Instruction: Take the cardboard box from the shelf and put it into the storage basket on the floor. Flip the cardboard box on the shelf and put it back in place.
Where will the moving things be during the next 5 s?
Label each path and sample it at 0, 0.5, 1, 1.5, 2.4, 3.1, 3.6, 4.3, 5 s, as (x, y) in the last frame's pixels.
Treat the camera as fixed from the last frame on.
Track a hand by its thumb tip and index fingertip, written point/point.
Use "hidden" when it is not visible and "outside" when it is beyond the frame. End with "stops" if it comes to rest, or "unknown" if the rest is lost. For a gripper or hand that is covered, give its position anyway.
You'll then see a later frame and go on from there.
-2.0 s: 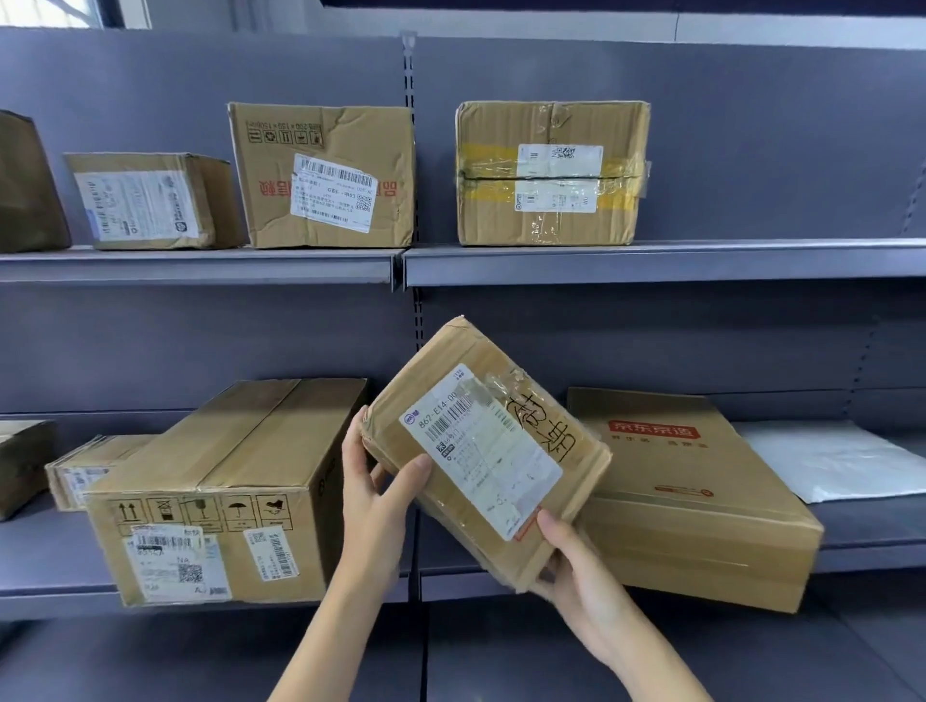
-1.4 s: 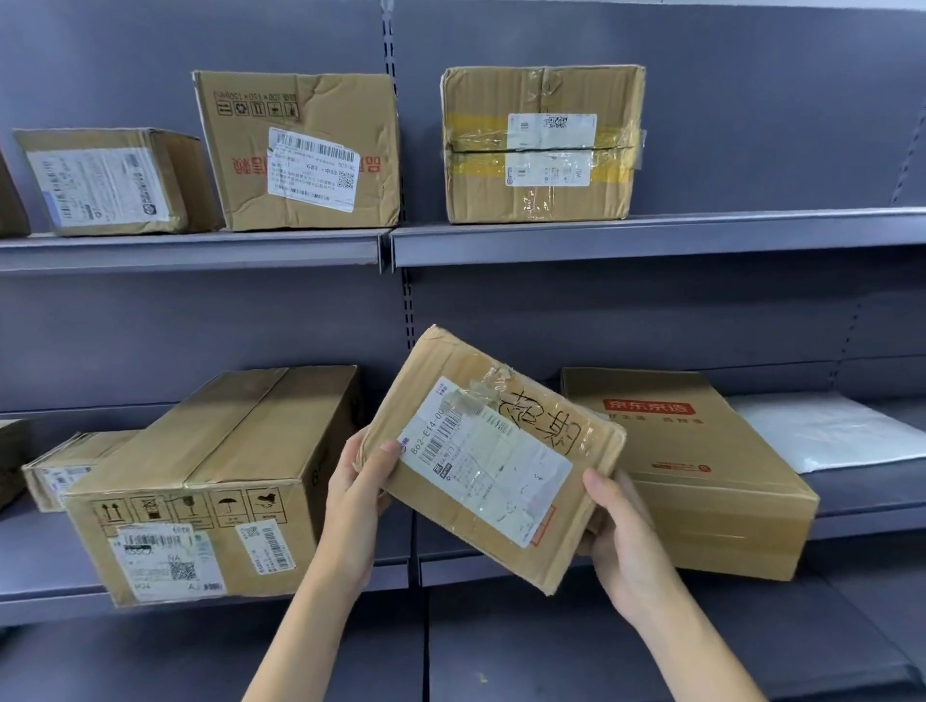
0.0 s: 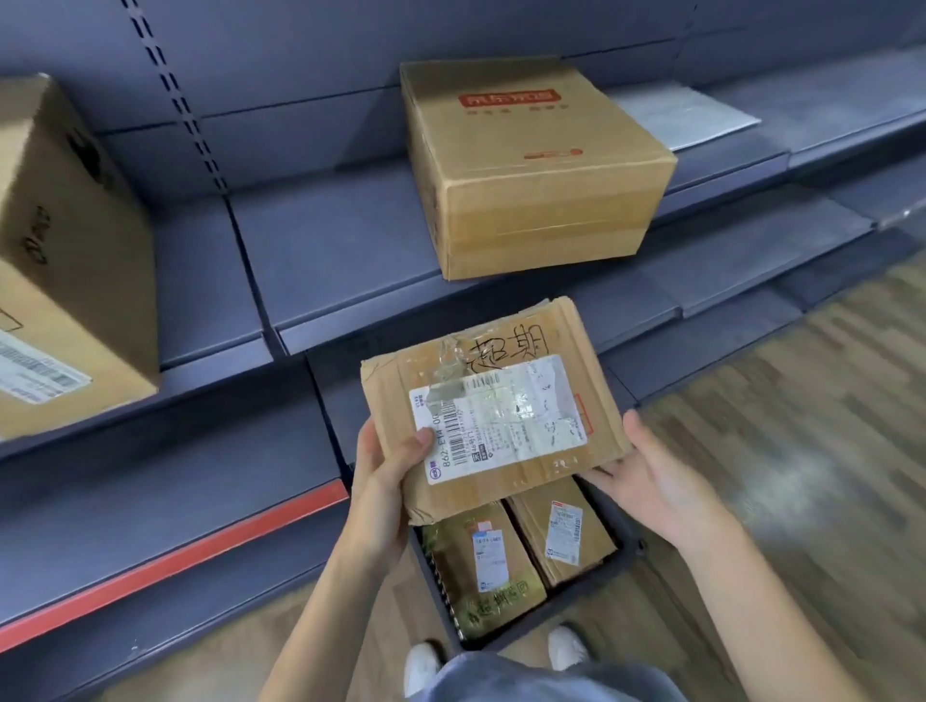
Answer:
small cardboard box with handwriting and label: (495, 411) (585, 417) (557, 468) (506, 537) (479, 544) (523, 524) hidden hidden hidden
left hand: (440, 438)/(411, 403) (579, 467)/(510, 460) (550, 500)/(532, 484) (495, 569)/(495, 559) (472, 572)/(450, 557) (469, 431)/(438, 414) (495, 314)/(447, 253) (497, 92)/outside (529, 108)/(507, 9)
right hand: (618, 413)/(568, 403) (625, 439)/(577, 429) (579, 467)/(568, 456) (525, 528)/(518, 523) (502, 542)/(491, 530) (515, 401)/(495, 367) (575, 232)/(547, 149) (623, 107)/(597, 8) (656, 121)/(650, 52)

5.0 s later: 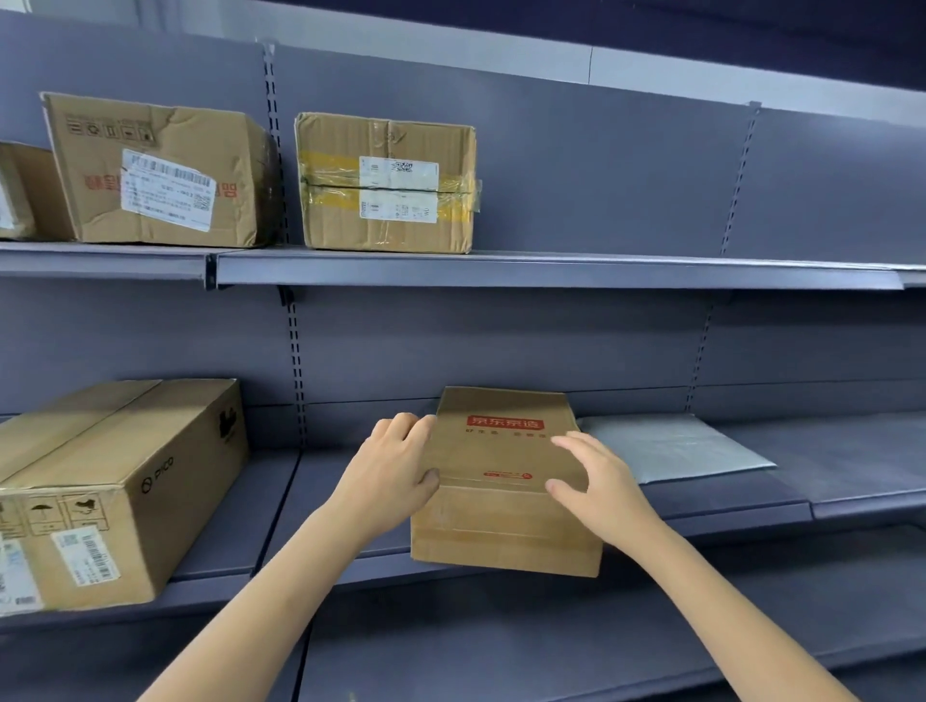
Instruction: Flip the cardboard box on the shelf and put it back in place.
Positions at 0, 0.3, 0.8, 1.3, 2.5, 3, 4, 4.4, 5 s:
flat cardboard box with red logo: (503, 475) (503, 475) (509, 474) (474, 447) (393, 497) (363, 502) (389, 516) (375, 527) (394, 547)
left hand: (439, 459)/(437, 405) (454, 465)/(455, 419) (447, 471)/(424, 474) (413, 523)/(390, 510) (355, 491)/(349, 464) (259, 493)/(244, 464) (245, 473)/(203, 496) (314, 525)/(218, 532) (275, 597)/(262, 557)
right hand: (547, 476)/(549, 430) (579, 476)/(613, 457) (581, 482)/(587, 516) (556, 519)/(568, 503) (419, 559)/(438, 503) (410, 611)/(411, 627) (437, 591)/(493, 563) (403, 626)/(459, 574) (479, 556)/(505, 567)

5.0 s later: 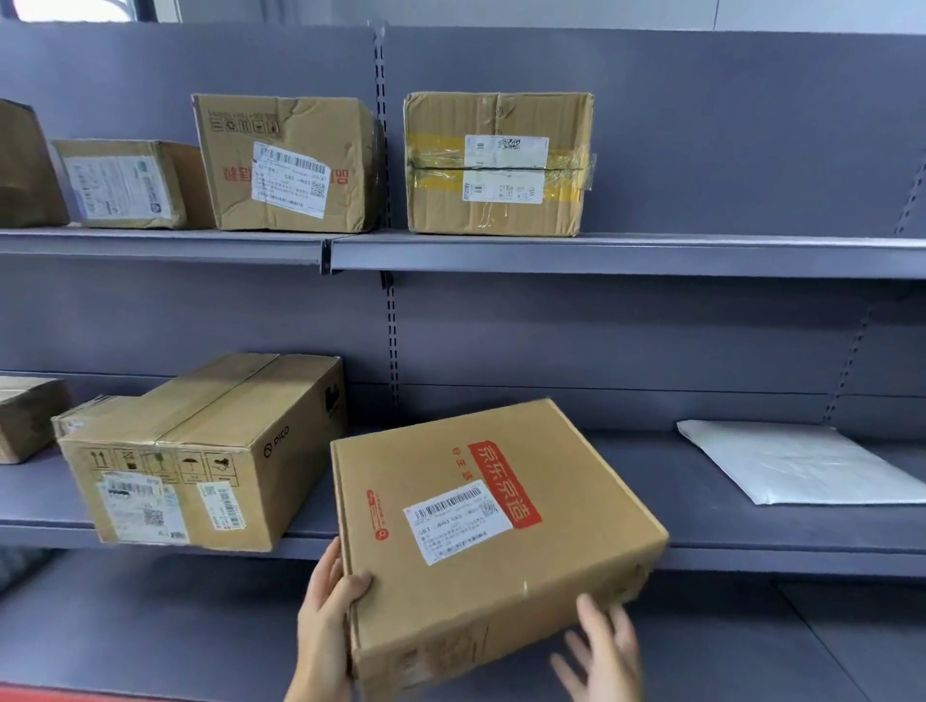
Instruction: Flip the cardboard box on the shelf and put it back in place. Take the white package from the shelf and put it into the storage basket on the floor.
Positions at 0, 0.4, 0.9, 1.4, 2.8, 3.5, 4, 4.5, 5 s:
flat cardboard box with red logo: (485, 538) (489, 494) (495, 460) (487, 477) (466, 444) (469, 441) (447, 441) stops
left hand: (374, 571)/(362, 531) (344, 534)/(342, 477) (404, 568)/(343, 452) (412, 545)/(384, 435) (448, 468)/(434, 407) (452, 463)/(442, 416) (601, 552)/(589, 492) (686, 549)/(672, 490) (700, 510)/(689, 461)
right hand: (577, 565)/(601, 578) (672, 592)/(638, 554) (624, 524)/(637, 521) (574, 531)/(607, 478) (510, 466)/(527, 405) (539, 473)/(562, 424) (764, 621)/(760, 579) (840, 643)/(822, 598) (857, 536)/(847, 502)

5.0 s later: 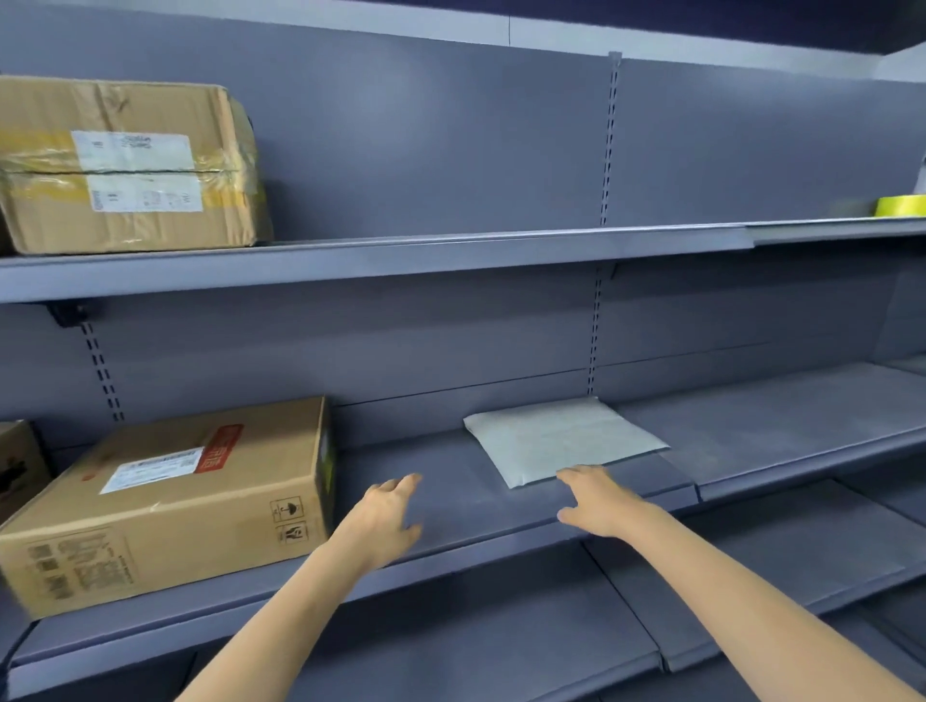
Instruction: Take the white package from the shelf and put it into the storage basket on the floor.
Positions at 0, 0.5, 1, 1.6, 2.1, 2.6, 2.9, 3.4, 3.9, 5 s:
white padded mailer: (561, 439) (561, 439) (565, 434) (561, 443) (554, 385) (501, 462) (443, 490) (400, 506) (444, 490) (435, 492)
left hand: (420, 517)/(418, 466) (478, 469)/(464, 435) (475, 463)/(460, 435) (482, 474)/(467, 444) (475, 407)/(439, 366) (464, 455)/(402, 398) (378, 480)/(350, 450) (315, 528)/(284, 482) (370, 601)/(343, 527) (290, 505)/(238, 410)
right hand: (559, 505)/(559, 472) (569, 468)/(559, 421) (553, 457)/(539, 427) (570, 455)/(538, 437) (592, 347)/(599, 375) (566, 371)/(544, 372) (509, 442)/(499, 440) (457, 534)/(449, 523) (501, 523)/(492, 514) (553, 480)/(553, 464)

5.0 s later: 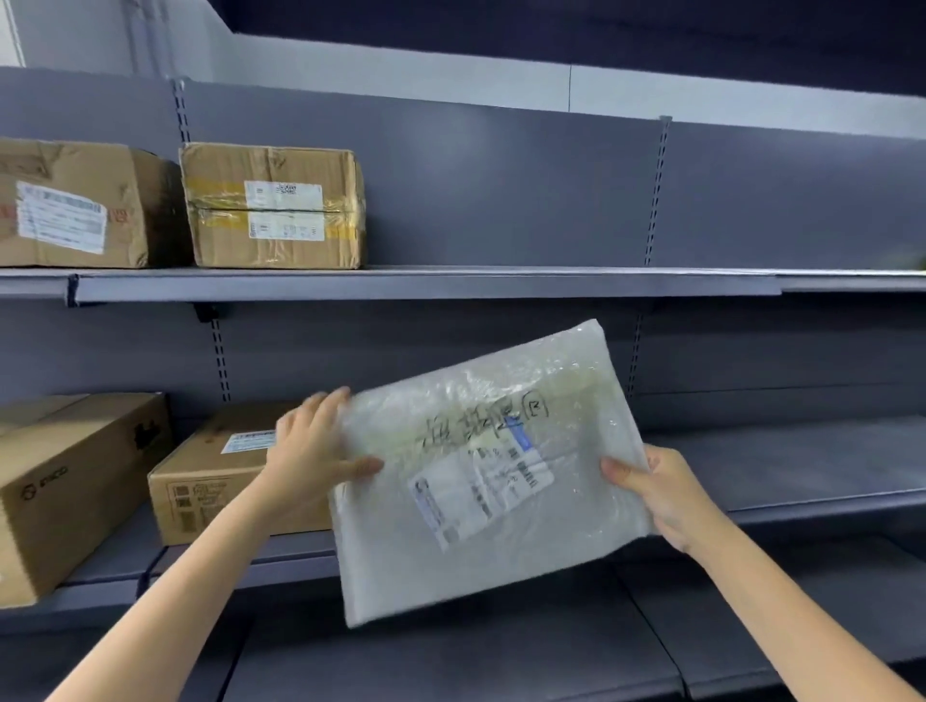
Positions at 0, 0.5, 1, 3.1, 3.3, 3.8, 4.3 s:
white padded mailer: (489, 472) (503, 448) (492, 536) outside outside outside outside
left hand: (383, 464)/(348, 391) (410, 507)/(387, 468) (390, 578)/(359, 548) outside outside outside outside
right hand: (587, 462)/(587, 457) (629, 504)/(597, 471) (614, 556)/(588, 537) outside outside outside outside

